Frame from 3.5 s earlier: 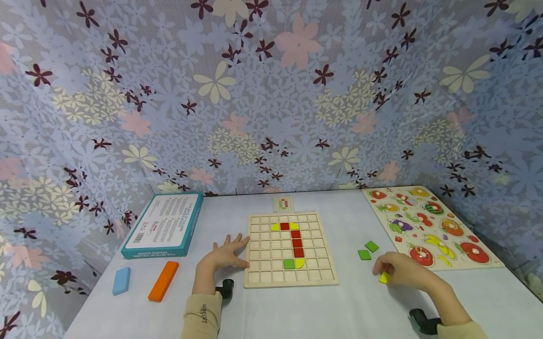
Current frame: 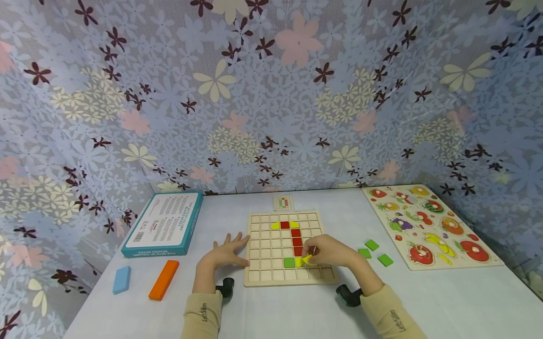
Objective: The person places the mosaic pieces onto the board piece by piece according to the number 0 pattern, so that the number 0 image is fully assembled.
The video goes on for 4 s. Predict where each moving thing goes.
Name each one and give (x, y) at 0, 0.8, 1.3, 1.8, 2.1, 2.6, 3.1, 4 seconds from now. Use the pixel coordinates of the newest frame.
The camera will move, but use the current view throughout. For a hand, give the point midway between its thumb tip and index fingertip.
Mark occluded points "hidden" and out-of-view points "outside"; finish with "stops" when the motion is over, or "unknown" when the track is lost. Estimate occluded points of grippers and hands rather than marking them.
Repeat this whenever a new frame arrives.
yellow quarter-circle mosaic piece: (306, 259) (287, 258) (279, 256) (277, 261) stops
right hand: (313, 258) (293, 257) (285, 254) (283, 258) (285, 260) (286, 259) (298, 243) (333, 231)

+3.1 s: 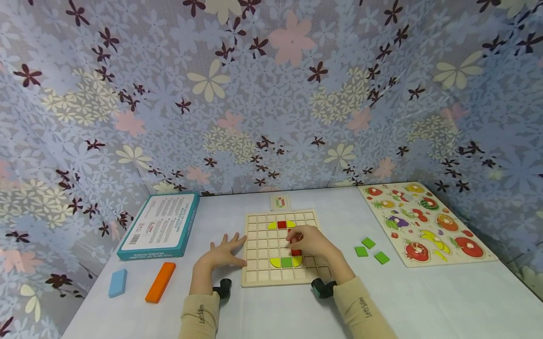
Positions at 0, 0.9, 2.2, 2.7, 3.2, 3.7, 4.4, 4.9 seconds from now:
green square mosaic piece: (368, 243) (368, 243) hidden (362, 240) (350, 230) (340, 228) (324, 224) (303, 226)
right hand: (295, 242) (330, 229) (366, 237) (363, 236) (355, 229) (347, 225) (329, 220) (308, 222)

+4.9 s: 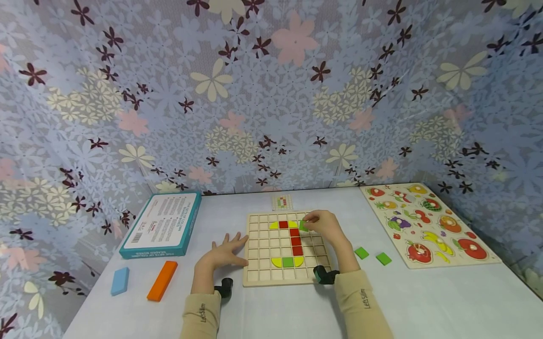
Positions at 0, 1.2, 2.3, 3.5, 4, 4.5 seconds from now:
green square mosaic piece: (305, 226) (275, 232) stops
right hand: (310, 222) (284, 228) (283, 231) (324, 235) (340, 238) (357, 247)

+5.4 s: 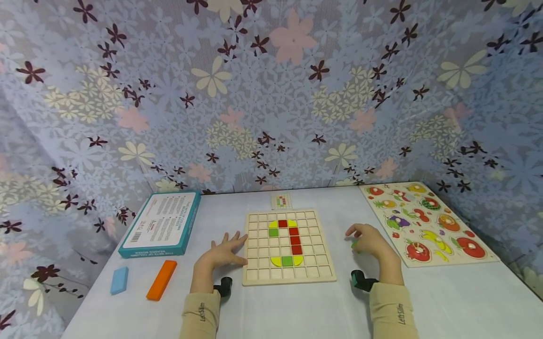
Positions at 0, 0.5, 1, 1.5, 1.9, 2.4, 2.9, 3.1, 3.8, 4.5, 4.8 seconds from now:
green square mosaic piece: (355, 242) (344, 231) (337, 229) (323, 230) (309, 234) (292, 238) (276, 238) stops
right hand: (357, 242) (346, 232) (339, 230) (327, 229) (314, 231) (298, 234) (283, 233) (281, 234) (282, 236) (283, 239) (289, 238)

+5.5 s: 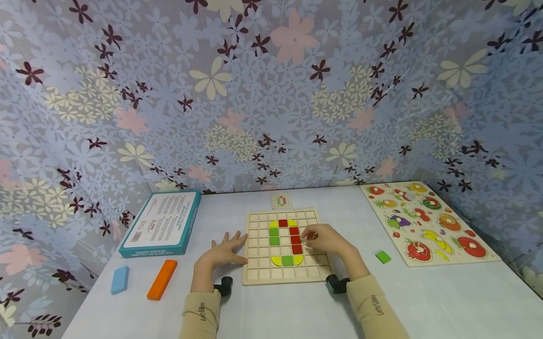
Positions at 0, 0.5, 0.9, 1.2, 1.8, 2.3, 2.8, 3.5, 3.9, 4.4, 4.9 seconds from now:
green square mosaic piece: (383, 256) (383, 256) (383, 256) (383, 256) (382, 261) (366, 250) (351, 240) (326, 236) (311, 236) (296, 239) hidden
right hand: (311, 240) (332, 240) (349, 242) (368, 245) (377, 248) (368, 241) (354, 237) (330, 231) (316, 231) (301, 233) unknown

